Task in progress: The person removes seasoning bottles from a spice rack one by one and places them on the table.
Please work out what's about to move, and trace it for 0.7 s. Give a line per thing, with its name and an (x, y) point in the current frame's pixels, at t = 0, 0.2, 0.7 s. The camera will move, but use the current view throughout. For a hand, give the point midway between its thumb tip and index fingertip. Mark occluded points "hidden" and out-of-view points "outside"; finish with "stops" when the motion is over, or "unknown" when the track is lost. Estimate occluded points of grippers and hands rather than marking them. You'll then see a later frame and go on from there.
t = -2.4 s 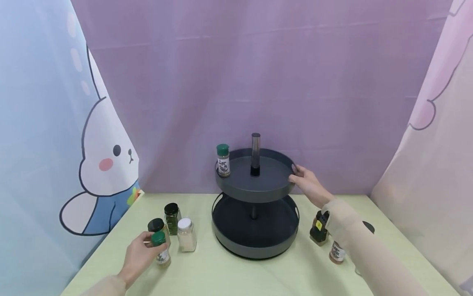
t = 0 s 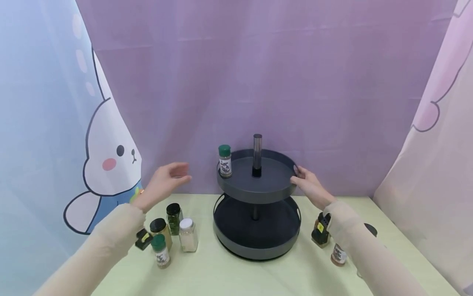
left hand: (187, 170) (200, 164) (220, 146)

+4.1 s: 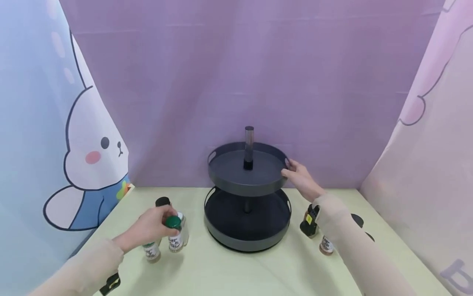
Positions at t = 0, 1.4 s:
green-capped seasoning bottle with white label: (174, 234) (173, 246)
left hand: (177, 226) (174, 239)

